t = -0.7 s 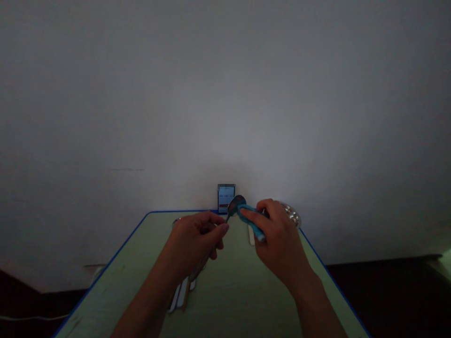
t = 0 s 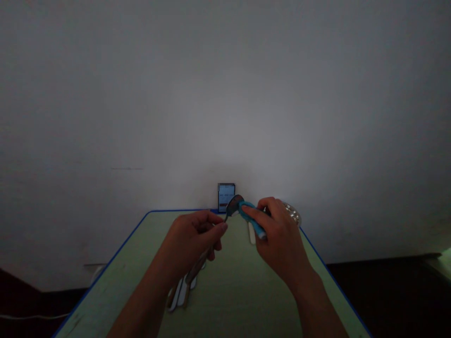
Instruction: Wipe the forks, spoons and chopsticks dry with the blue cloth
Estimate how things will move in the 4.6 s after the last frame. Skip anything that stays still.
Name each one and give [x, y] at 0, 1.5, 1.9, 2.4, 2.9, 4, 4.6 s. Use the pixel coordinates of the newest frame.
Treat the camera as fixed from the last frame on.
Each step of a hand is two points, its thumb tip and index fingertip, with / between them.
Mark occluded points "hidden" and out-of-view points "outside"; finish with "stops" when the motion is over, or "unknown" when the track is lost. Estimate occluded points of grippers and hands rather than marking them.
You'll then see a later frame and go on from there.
folded blue cloth: [252, 218] [245, 223] [247, 224] [248, 222] [250, 219] [255, 217] [246, 226]
left hand: [227, 225]/[224, 230] [228, 223]/[223, 231] [229, 225]/[224, 233] [227, 226]/[224, 234] [226, 229]/[222, 236] [222, 231]/[219, 237] [228, 227]/[224, 234]
right hand: [264, 227]/[244, 207] [255, 231]/[234, 211] [258, 232]/[235, 212] [260, 231]/[238, 209] [261, 230]/[241, 207] [261, 224]/[246, 203] [256, 233]/[233, 216]

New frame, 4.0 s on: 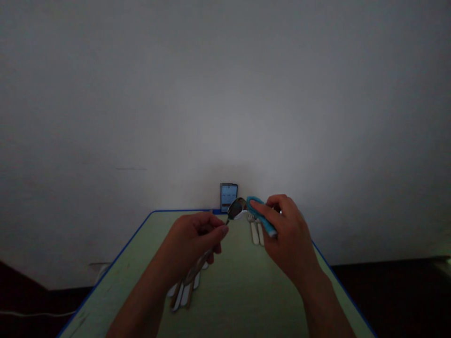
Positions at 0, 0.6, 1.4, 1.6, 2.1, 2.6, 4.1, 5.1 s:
steel spoon: [223, 228] [229, 224] [229, 229] [229, 230] [228, 232] [226, 233] [228, 233] [226, 218]
folded blue cloth: [261, 215] [252, 224] [254, 222] [254, 220] [255, 219] [257, 217] [254, 220] [254, 221]
left hand: [229, 228]/[225, 235] [234, 225]/[230, 232] [235, 227]/[231, 236] [235, 228]/[231, 237] [235, 230]/[230, 238] [232, 230]/[228, 240] [235, 230]/[231, 237] [233, 216]/[231, 220]
right hand: [267, 222]/[252, 201] [262, 231]/[239, 214] [265, 231]/[241, 210] [265, 229]/[243, 209] [267, 227]/[246, 205] [265, 225]/[249, 205] [266, 228]/[245, 206] [259, 227]/[244, 205]

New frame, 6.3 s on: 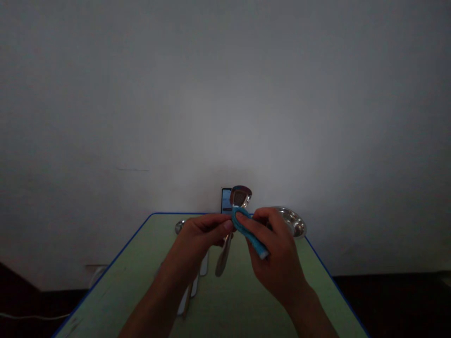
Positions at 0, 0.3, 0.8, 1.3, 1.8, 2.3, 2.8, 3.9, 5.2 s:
steel spoon: [232, 227] [233, 222] [232, 222] [228, 219] [228, 217] [227, 217] [225, 214] [228, 219] [238, 223]
folded blue cloth: [249, 231] [249, 233] [248, 234] [248, 239] [247, 244] [247, 248] [246, 255] [256, 240] [252, 235]
left hand: [233, 225]/[238, 217] [234, 222]/[237, 213] [232, 220]/[235, 214] [232, 215]/[232, 214] [232, 214]/[231, 212] [231, 211]/[230, 211] [228, 209]/[227, 209] [231, 216]/[230, 215] [236, 223]/[240, 216]
right hand: [254, 239]/[238, 214] [253, 240]/[236, 215] [252, 243]/[235, 218] [251, 245]/[233, 223] [253, 249]/[232, 231] [254, 252]/[231, 236] [255, 259]/[229, 247] [261, 247]/[243, 224] [261, 241]/[241, 220]

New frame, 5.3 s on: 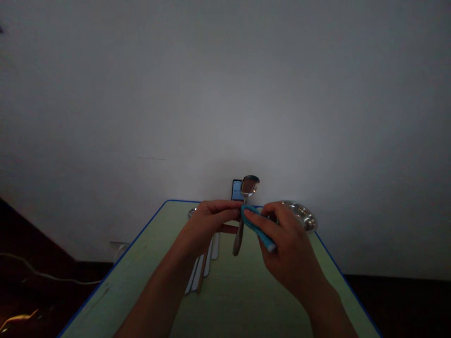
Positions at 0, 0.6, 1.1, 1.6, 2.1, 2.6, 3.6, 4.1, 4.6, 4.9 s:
steel spoon: [243, 213] [242, 210] [240, 209] [237, 205] [235, 203] [235, 202] [235, 199] [233, 199] [233, 207] [233, 213]
folded blue cloth: [257, 227] [255, 232] [253, 234] [250, 239] [248, 246] [248, 248] [247, 252] [248, 251] [255, 243] [261, 231]
left hand: [241, 212]/[245, 205] [241, 206]/[243, 203] [242, 205]/[241, 203] [239, 200]/[238, 200] [236, 197]/[236, 198] [236, 196]/[236, 196] [238, 194]/[238, 194] [238, 195]/[239, 193] [240, 201]/[239, 200] [240, 206]/[240, 204]
right hand: [267, 234]/[246, 210] [266, 238]/[242, 215] [265, 242]/[239, 221] [265, 248]/[238, 234] [262, 255]/[233, 241] [262, 255]/[233, 243] [261, 260]/[235, 251] [262, 259]/[235, 251] [269, 251]/[240, 236] [268, 236]/[247, 218]

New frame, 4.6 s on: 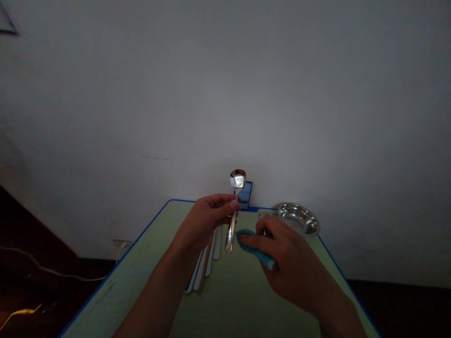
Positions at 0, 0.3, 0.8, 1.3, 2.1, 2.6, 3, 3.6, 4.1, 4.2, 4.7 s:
steel spoon: [234, 209] [234, 216] [237, 222] [238, 225] [240, 229] [239, 226] [239, 225] [239, 223] [237, 224] stops
folded blue cloth: [256, 248] [262, 235] [263, 231] [263, 230] [263, 228] [262, 229] [262, 228] [263, 225] [266, 224] stops
left hand: [241, 204]/[240, 202] [241, 209]/[241, 207] [242, 214]/[246, 215] [244, 218]/[249, 217] [246, 226]/[253, 223] [245, 224]/[247, 227] [243, 225]/[247, 230] [244, 226]/[246, 234] [242, 227]/[249, 225] [241, 226]/[248, 224] [239, 223]/[246, 221]
right hand: [270, 256]/[241, 240] [270, 241]/[248, 221] [269, 237]/[250, 214] [272, 236]/[251, 212] [272, 235]/[251, 212] [269, 236]/[250, 211] [274, 237]/[249, 213] [281, 240]/[251, 212] [281, 236]/[255, 210] [281, 236]/[255, 210] [278, 232]/[257, 208]

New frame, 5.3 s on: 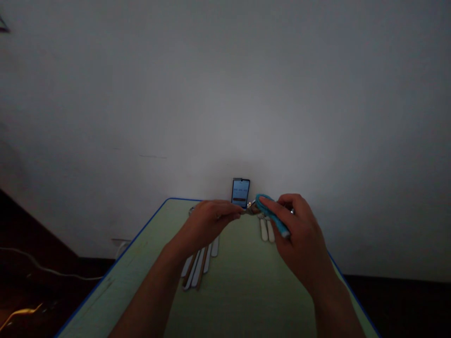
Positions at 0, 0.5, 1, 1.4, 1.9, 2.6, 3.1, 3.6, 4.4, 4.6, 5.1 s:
right hand: [278, 222]/[262, 197] [279, 219]/[266, 195] [280, 220]/[266, 197] [277, 225]/[258, 205] [277, 226]/[254, 208] [278, 225]/[257, 205] [279, 225]/[259, 205] [279, 222]/[260, 203] [281, 220]/[265, 198] [282, 219]/[267, 197] [277, 224]/[257, 201]

